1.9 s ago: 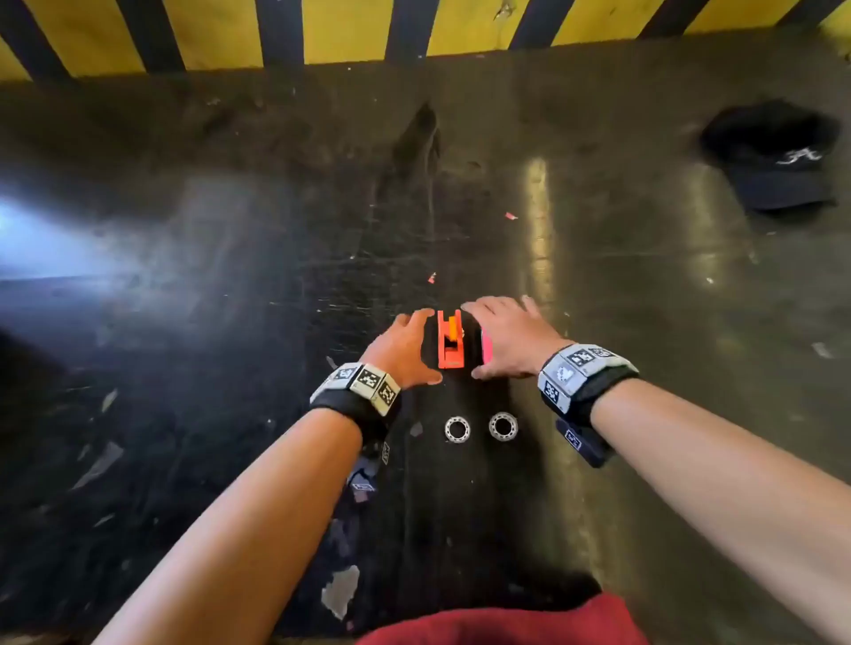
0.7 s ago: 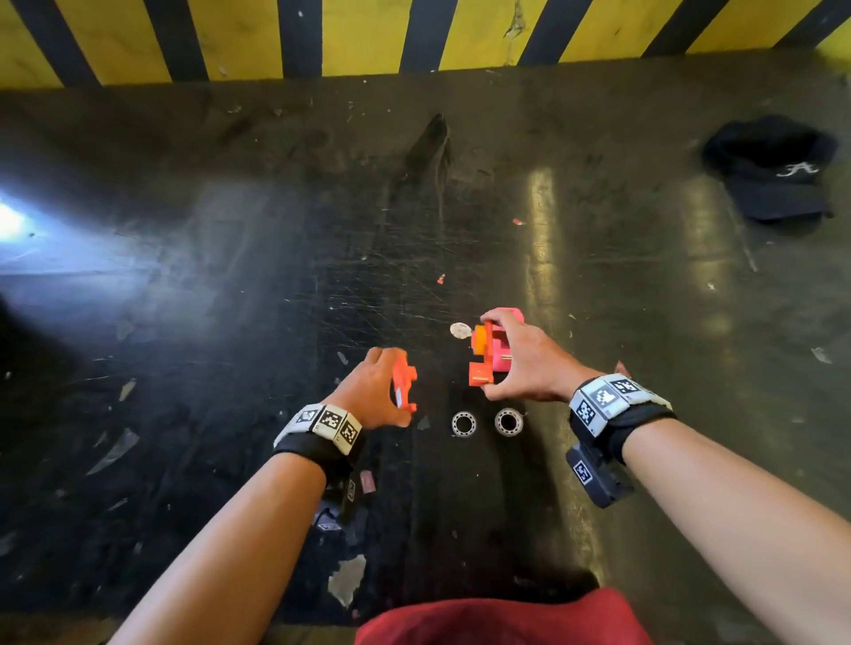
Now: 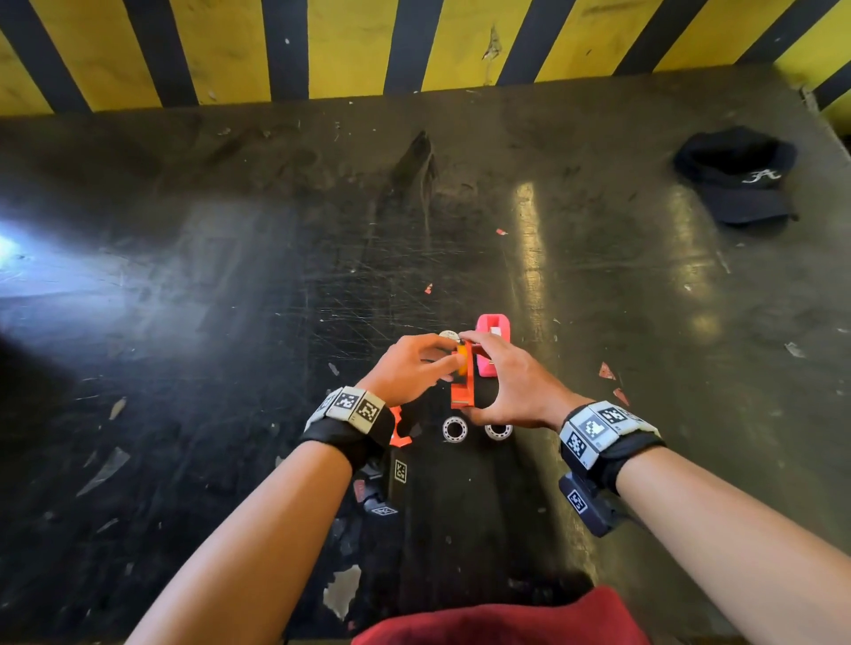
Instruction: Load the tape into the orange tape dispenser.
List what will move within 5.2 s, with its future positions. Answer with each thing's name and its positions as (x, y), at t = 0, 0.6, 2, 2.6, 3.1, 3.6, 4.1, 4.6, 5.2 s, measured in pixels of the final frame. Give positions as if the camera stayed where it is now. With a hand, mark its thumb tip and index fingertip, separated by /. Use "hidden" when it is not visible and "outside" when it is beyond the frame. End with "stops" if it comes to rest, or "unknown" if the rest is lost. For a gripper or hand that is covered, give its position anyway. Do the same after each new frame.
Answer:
orange tape dispenser body: (464, 380) (482, 375) (465, 386) (465, 374) (471, 373) (475, 375) (473, 378) stops
orange dispenser side plate: (398, 428) (398, 428) (398, 428) (390, 402) (445, 361) (448, 365) stops
yellow tape roll: (461, 359) (425, 405) stops
white tape roll: (455, 430) (455, 430) (460, 366) (460, 353) (467, 350) (470, 356) stops
left hand: (460, 358)/(460, 348) (434, 410)/(430, 384) (458, 355)/(459, 350) (415, 429)/(386, 369) (443, 392)/(446, 337) (445, 393)/(452, 340) (446, 398)/(451, 343) (453, 400)/(454, 337) (456, 404)/(455, 342)
right hand: (464, 409)/(463, 334) (475, 407)/(481, 333) (460, 414)/(461, 352) (461, 401)/(461, 342) (470, 397)/(470, 339) (474, 399)/(472, 343) stops

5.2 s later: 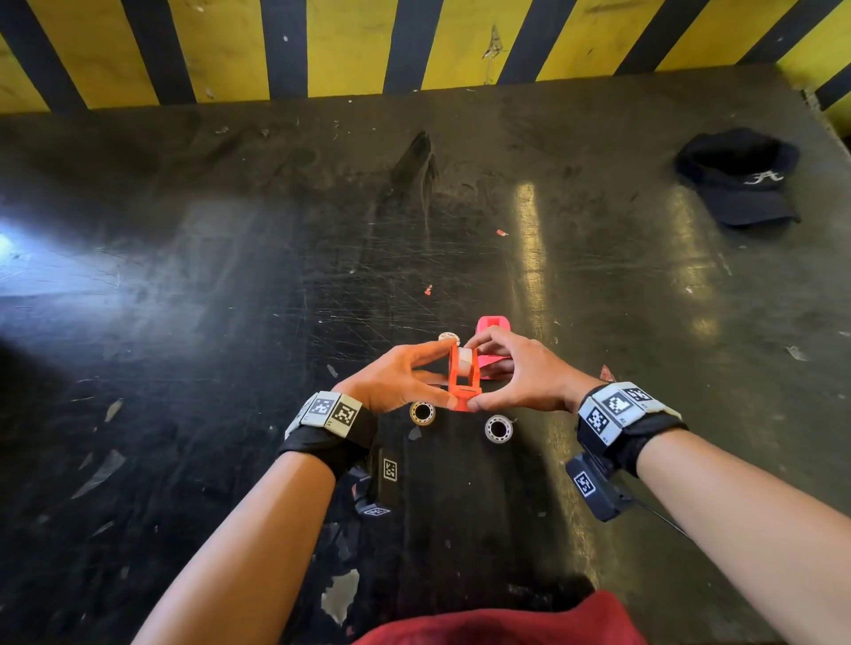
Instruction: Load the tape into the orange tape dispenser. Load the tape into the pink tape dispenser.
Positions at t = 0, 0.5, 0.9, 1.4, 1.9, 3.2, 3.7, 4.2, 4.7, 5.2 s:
orange tape dispenser body: (467, 382) (460, 381) (463, 376) (466, 381) (467, 374) (468, 372) (461, 369) (449, 341) stops
orange dispenser side plate: (452, 375) (447, 377) (447, 385) (449, 391) (452, 360) (454, 363) (448, 360) (438, 336) stops
white tape roll: (464, 360) (458, 359) (462, 350) (461, 357) (462, 355) (464, 354) (459, 350) (446, 327) stops
left hand: (456, 409)/(455, 345) (454, 368)/(449, 336) (461, 365)/(459, 355) (463, 379)/(465, 375) (464, 396)/(466, 381) (469, 394)/(452, 331) (465, 396)/(452, 324) (450, 373)/(438, 309) (440, 374)/(440, 309) (439, 383)/(435, 304)
right hand: (470, 407)/(468, 350) (460, 407)/(459, 347) (459, 404)/(461, 332) (461, 409)/(462, 346) (464, 399)/(466, 344) (472, 404)/(465, 340) (474, 405)/(460, 326) (491, 365)/(484, 311) (458, 370)/(461, 317) (482, 378)/(477, 304)

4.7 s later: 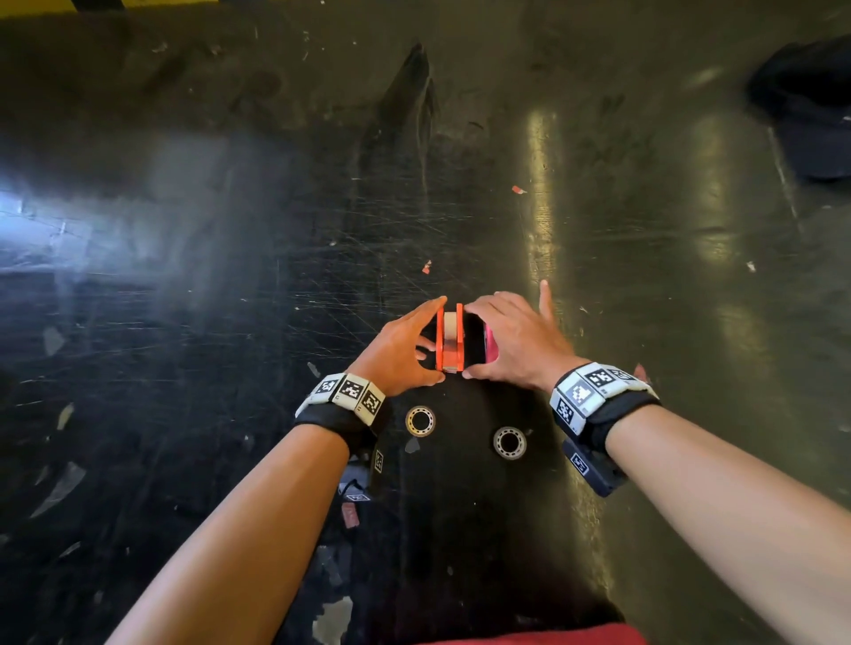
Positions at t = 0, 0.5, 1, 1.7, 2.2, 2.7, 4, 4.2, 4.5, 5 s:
pink tape dispenser: (491, 343) (503, 342) (511, 339) (506, 402) (517, 351) (509, 340) stops
white tape roll: (509, 336) (508, 335) (513, 328) (508, 391) (479, 375) (461, 355) (467, 374) (469, 375) (460, 388) (466, 420)
clear plastic tape spindle: hidden hidden hidden hidden (462, 370) hidden (479, 372) (479, 369) (490, 377) (515, 378)
left hand: (441, 378)/(441, 295) (441, 389)/(435, 290) (451, 364)/(447, 303) (506, 418)/(508, 368) (472, 401)/(476, 358) (460, 382)/(458, 341) (465, 399)/(466, 357) (468, 399)/(468, 358) (462, 410)/(460, 372) (516, 450)/(491, 410)
right hand: (463, 373)/(467, 305) (492, 384)/(487, 290) (513, 388)/(512, 295) (508, 456)/(503, 341) (523, 403)/(518, 309) (500, 382)/(509, 289) (475, 373)/(473, 366) (471, 376)/(471, 368) (489, 379)/(501, 380) (524, 383)/(527, 382)

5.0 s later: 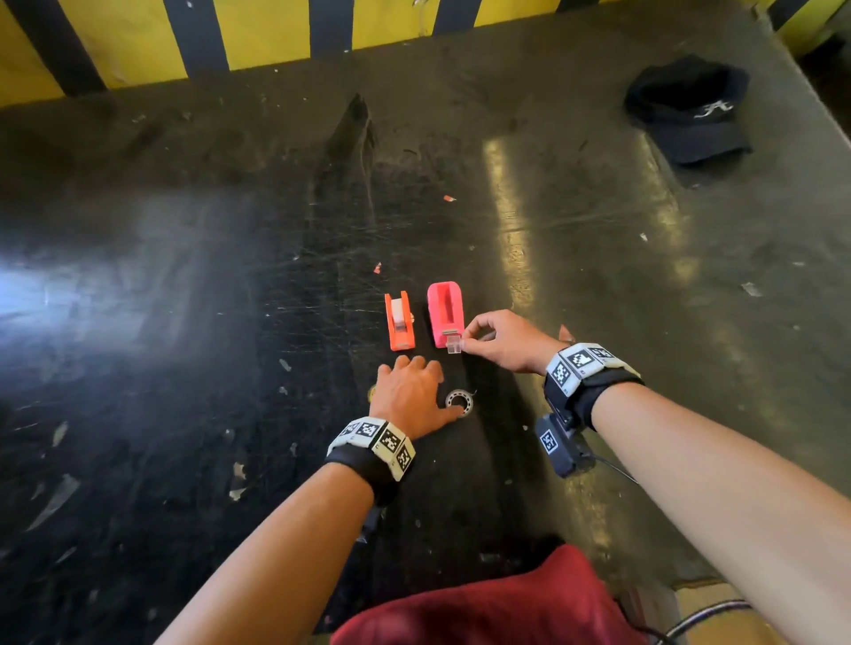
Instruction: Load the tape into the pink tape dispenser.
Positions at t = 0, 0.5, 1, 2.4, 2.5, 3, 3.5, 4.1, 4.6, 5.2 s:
pink tape dispenser: (445, 314) (445, 314) (445, 314) (445, 314) (445, 314) (441, 316) (422, 322) stops
white tape roll: (459, 402) (434, 346) (415, 327) (415, 328) (412, 326) (413, 304) (417, 307) stops
white tape roll: (415, 382) (426, 410) stops
clear plastic tape spindle: (453, 343) (473, 331) (428, 328) (424, 328) (422, 326) hidden hidden hidden hidden hidden
left hand: (462, 405)/(440, 377) (439, 364)/(436, 338) (413, 351)/(411, 313) (415, 350)/(409, 309) (414, 349)/(408, 309) (413, 324)/(408, 290) (420, 331)/(415, 289) (418, 335)/(413, 294) (417, 330)/(410, 296) (418, 331)/(420, 326)
right hand: (460, 345)/(465, 346) (477, 332)/(482, 336) (434, 330)/(435, 330) (449, 324)/(442, 309) (449, 337)/(445, 293) (439, 354)/(433, 283) (418, 365)/(417, 280) (416, 370)/(418, 291) (420, 365)/(420, 295) (419, 366)/(424, 300)

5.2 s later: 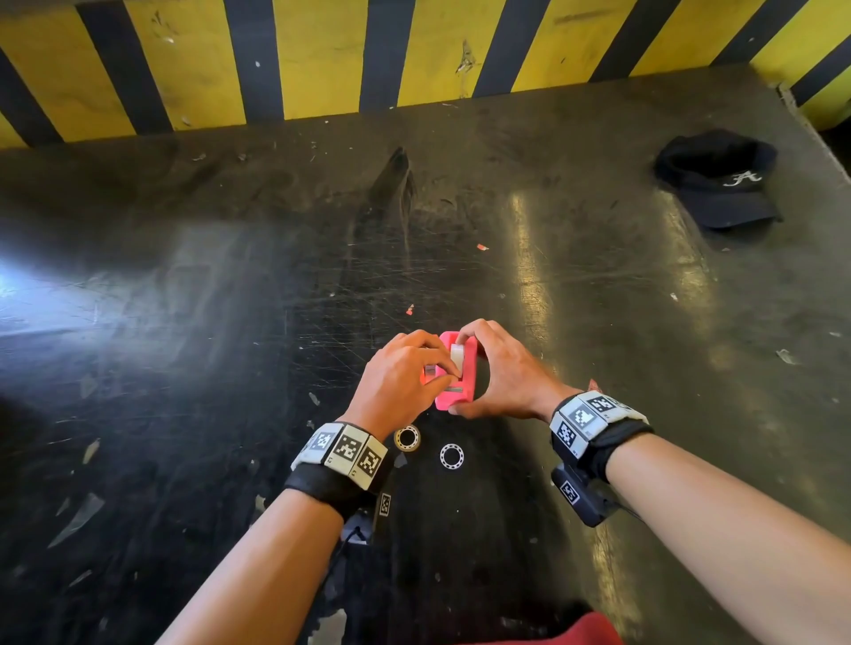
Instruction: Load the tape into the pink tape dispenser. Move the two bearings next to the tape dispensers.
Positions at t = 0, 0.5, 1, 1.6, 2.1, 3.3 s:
pink tape dispenser: (456, 371) (460, 368) (464, 364) (473, 359) (472, 349) (472, 349)
yellow tape roll: (407, 438) (407, 438) (407, 438) (407, 438) (407, 438) (353, 371)
white tape roll: (456, 358) (459, 361) (463, 353) (472, 351) (472, 349) hidden
white tape roll: (451, 456) (451, 456) (451, 456) (451, 456) (451, 456) (386, 367)
left hand: (453, 378)/(456, 372) (456, 402)/(455, 394) (414, 387)/(438, 393) (409, 459)/(413, 411) (406, 455)/(412, 417) (358, 380)/(352, 359)
right hand: (452, 412)/(460, 346) (451, 413)/(462, 347) (462, 403)/(466, 336) (475, 396)/(464, 329) (435, 418)/(438, 401) (383, 375)/(383, 358)

